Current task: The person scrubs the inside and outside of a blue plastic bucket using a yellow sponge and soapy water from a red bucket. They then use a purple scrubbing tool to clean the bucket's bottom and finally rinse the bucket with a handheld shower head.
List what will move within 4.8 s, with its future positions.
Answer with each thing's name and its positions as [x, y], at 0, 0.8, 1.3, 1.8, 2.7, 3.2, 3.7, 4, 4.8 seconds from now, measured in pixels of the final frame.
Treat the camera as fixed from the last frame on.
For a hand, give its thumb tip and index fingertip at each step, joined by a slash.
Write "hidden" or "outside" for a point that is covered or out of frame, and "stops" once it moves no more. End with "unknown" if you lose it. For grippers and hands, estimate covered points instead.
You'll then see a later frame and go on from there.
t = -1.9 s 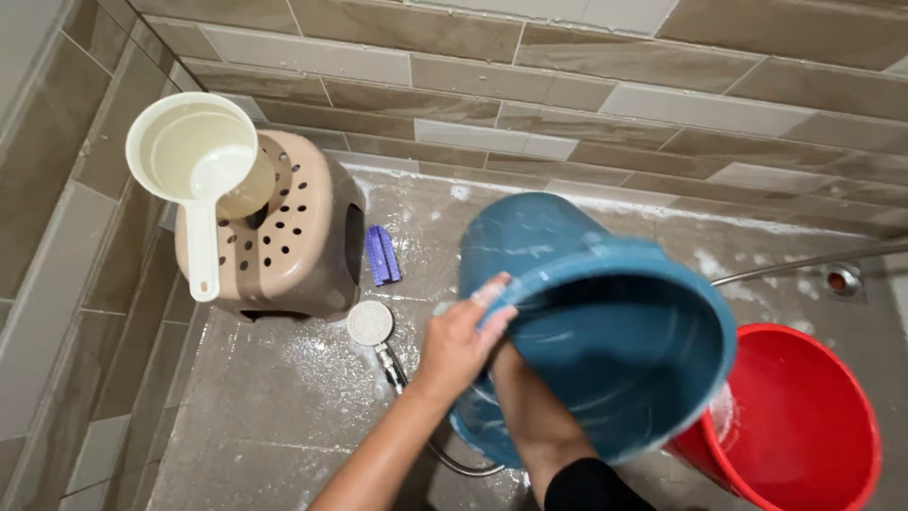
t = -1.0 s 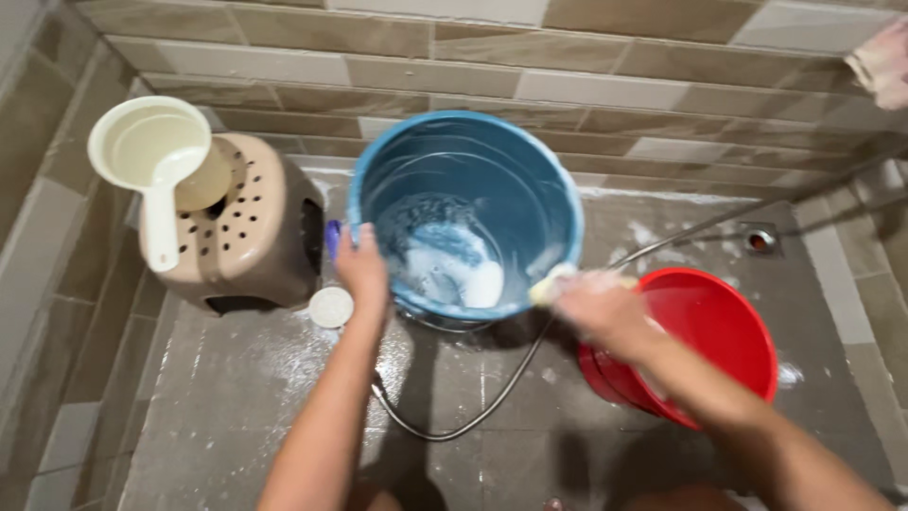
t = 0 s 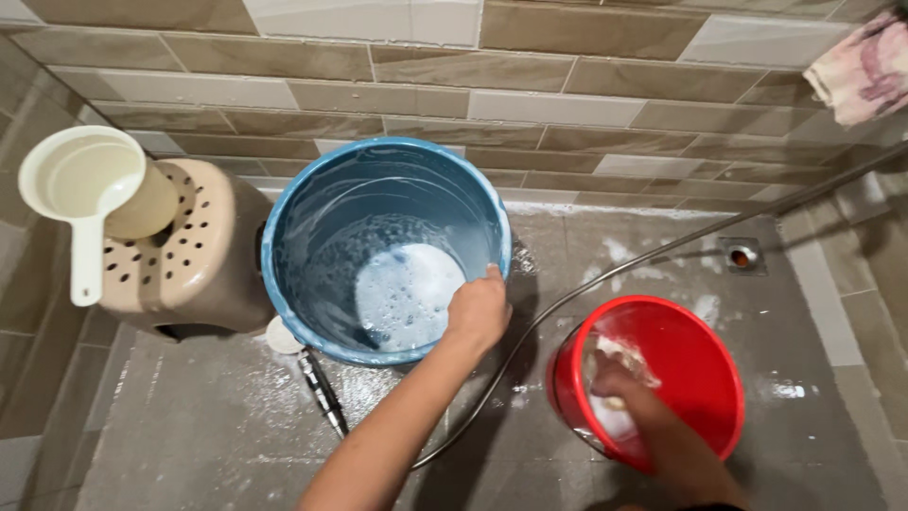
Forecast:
blue plastic bucket: [386, 251] [401, 252] [395, 250] [388, 248] [431, 337] [429, 336] [420, 355] [394, 378] [347, 342]
yellow sponge: [607, 386] [506, 285] [492, 334] [521, 301] [634, 364] [601, 375] [431, 246] [371, 288] [413, 225]
left hand: [499, 300]/[485, 267] [461, 344]/[466, 328] [446, 345]/[457, 329] [433, 337]/[446, 324] [350, 314]/[353, 269] [433, 348]/[439, 326] [393, 295]/[391, 297] [381, 326]/[373, 318] [382, 270]/[389, 272]
right hand: [585, 380]/[591, 366] [492, 294]/[518, 271] [488, 358]/[491, 339] [522, 292]/[525, 282] [612, 372]/[622, 361] [608, 387]/[597, 374] [426, 269]/[434, 224] [352, 299]/[355, 263] [399, 174]/[399, 142]

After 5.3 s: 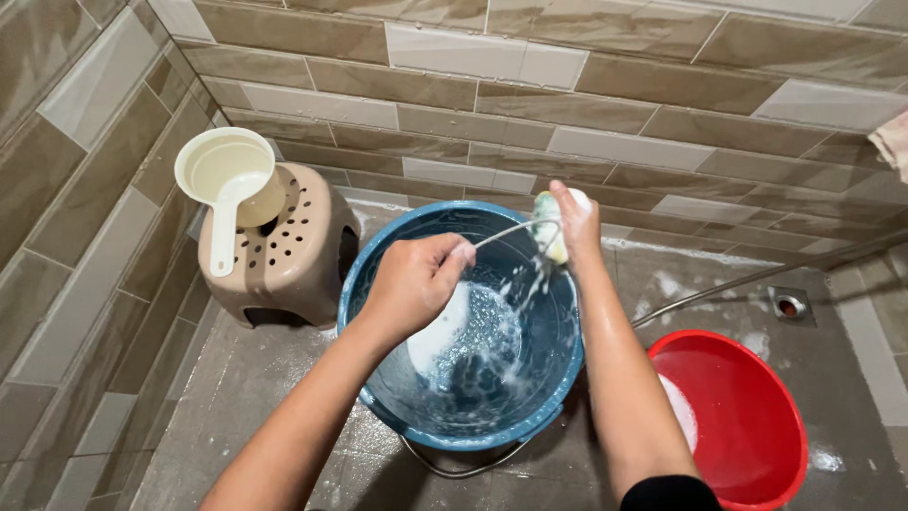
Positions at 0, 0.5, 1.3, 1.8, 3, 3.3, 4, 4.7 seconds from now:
blue plastic bucket: [463, 326] [460, 318] [507, 286] [503, 286] [518, 293] [516, 288] [513, 356] [511, 310]
yellow sponge: [552, 227] [547, 218] [404, 276] [516, 170] [676, 404] [660, 453] [534, 268] [503, 243]
left hand: [470, 251]/[469, 260] [471, 251]/[470, 265] [427, 309]/[433, 311] [426, 301]/[433, 315] [498, 371]/[503, 330] [522, 383]/[525, 378] [472, 275]/[450, 269] [453, 260]/[442, 263]
right hand: [554, 175]/[545, 195] [554, 163]/[544, 180] [399, 261]/[420, 275] [521, 161]/[517, 172] [646, 387]/[664, 377] [612, 399]/[604, 392] [527, 278]/[538, 255] [488, 254]/[496, 254]

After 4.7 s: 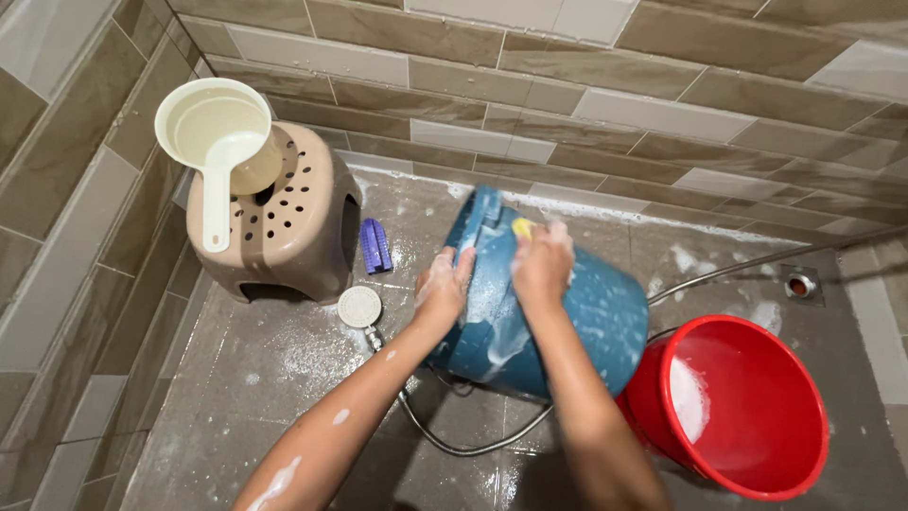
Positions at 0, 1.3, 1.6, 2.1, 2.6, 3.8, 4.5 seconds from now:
blue plastic bucket: [532, 305] [534, 297] [533, 303] [531, 297] [527, 297] [517, 286] [523, 288]
yellow sponge: [525, 233] [481, 333] [528, 221] [513, 208] [578, 249] [511, 275] [482, 255]
left hand: [470, 251]/[456, 253] [464, 253]/[451, 219] [463, 258]/[450, 222] [462, 260]/[449, 223] [459, 259]/[441, 220] [441, 317]/[415, 271] [445, 265]/[424, 228]
right hand: [509, 244]/[517, 244] [483, 338]/[492, 319] [533, 226]/[538, 223] [518, 210]/[516, 207] [578, 257]/[579, 256] [508, 292]/[510, 285] [500, 270]/[499, 271]

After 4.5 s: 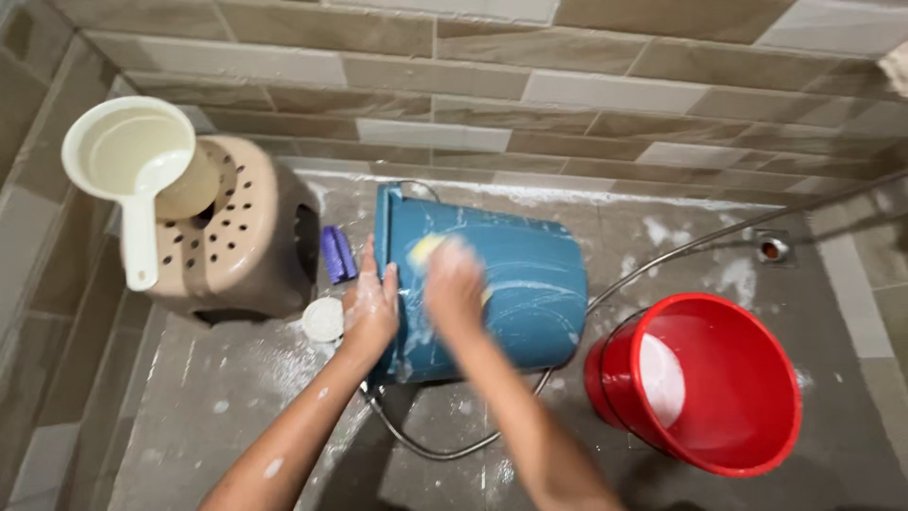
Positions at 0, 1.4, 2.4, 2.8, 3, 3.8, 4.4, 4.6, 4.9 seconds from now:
blue plastic bucket: [477, 287] [498, 313] [493, 303] [491, 311] [491, 319] [512, 336] [519, 317] [517, 294] [496, 282]
yellow sponge: [433, 255] [451, 224] [479, 219] [478, 263] [481, 222] [601, 255] [643, 363] [653, 370] [676, 386]
left hand: [391, 272]/[365, 235] [403, 289]/[398, 256] [404, 291]/[395, 261] [397, 306]/[390, 274] [392, 327]/[385, 295] [432, 328]/[393, 279] [475, 237]/[428, 223] [458, 252]/[413, 243] [409, 284]/[380, 275]
right hand: [453, 269]/[452, 270] [441, 245]/[442, 242] [483, 227]/[484, 225] [480, 280]/[483, 266] [487, 224]/[486, 217] [602, 257]/[598, 255] [625, 368]/[634, 348] [621, 379]/[627, 361] [660, 380]/[652, 370]

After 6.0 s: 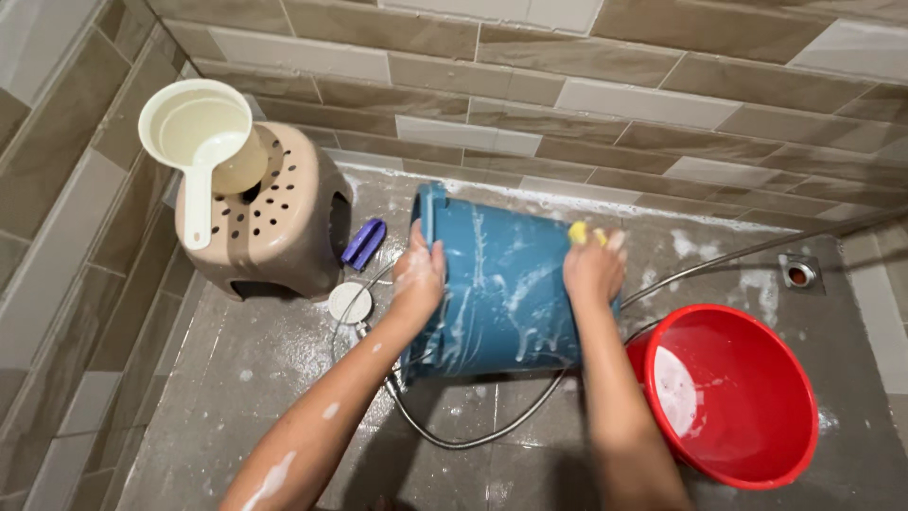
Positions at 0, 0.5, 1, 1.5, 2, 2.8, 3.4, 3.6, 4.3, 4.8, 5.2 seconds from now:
blue plastic bucket: [508, 287] [514, 266] [514, 270] [518, 271] [520, 274] [523, 280] [526, 277] [526, 278] [535, 298] [526, 301] [524, 297]
yellow sponge: [586, 236] [563, 248] [610, 262] [625, 265] [493, 272] [611, 237] [551, 218] [485, 255] [498, 264] [514, 242] [464, 251]
left hand: [437, 243]/[416, 219] [446, 230]/[427, 210] [454, 242]/[431, 207] [443, 240]/[423, 206] [444, 243]/[427, 208] [448, 250]/[430, 214] [449, 261]/[432, 224] [448, 268]/[432, 231] [455, 250]/[446, 251] [438, 268]/[432, 276] [442, 264]/[430, 245]
right hand: [567, 245]/[574, 243] [545, 264]/[556, 242] [585, 268]/[592, 261] [614, 275]/[624, 265] [484, 293]/[487, 266] [613, 248]/[617, 243] [557, 216]/[557, 217] [487, 275]/[485, 258] [489, 278]/[494, 263] [507, 264]/[507, 247] [464, 269]/[462, 254]

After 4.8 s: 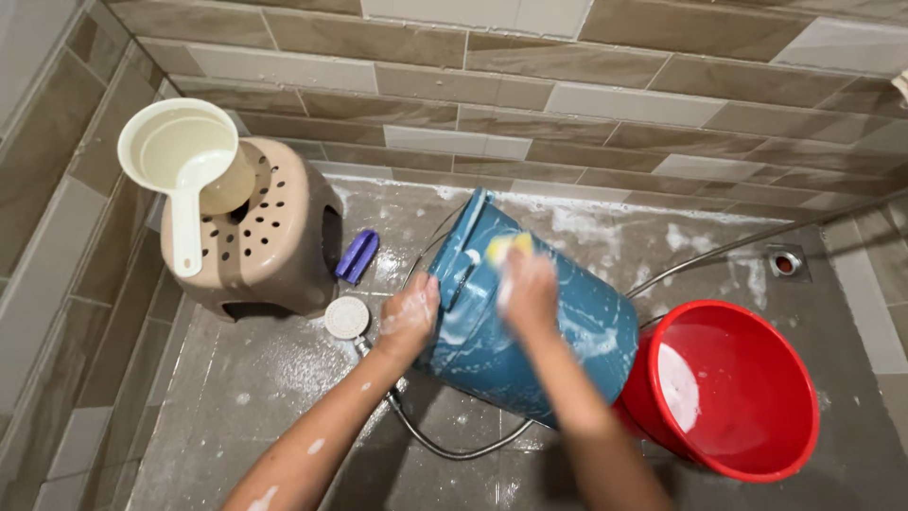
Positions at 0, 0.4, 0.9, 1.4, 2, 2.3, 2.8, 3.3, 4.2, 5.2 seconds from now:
blue plastic bucket: [525, 309] [523, 307] [527, 307] [533, 306] [534, 301] [534, 302] [526, 308] [531, 302] [543, 311] [533, 267]
yellow sponge: [509, 250] [460, 263] [483, 284] [501, 246] [509, 280] [553, 229] [624, 271] [634, 275] [535, 223] [519, 237]
left hand: [434, 282]/[428, 290] [438, 278]/[424, 259] [448, 276]/[426, 252] [454, 286]/[429, 249] [458, 286]/[432, 248] [459, 290]/[434, 252] [459, 296]/[429, 256] [462, 309]/[435, 267] [462, 291]/[445, 288] [457, 274]/[412, 229]
right hand: [503, 273]/[503, 256] [460, 281]/[458, 265] [489, 304]/[489, 290] [497, 269]/[500, 259] [498, 300]/[502, 279] [544, 237]/[547, 234] [601, 275]/[607, 277] [621, 278]/[624, 273] [542, 231]/[542, 225] [510, 255]/[511, 245]

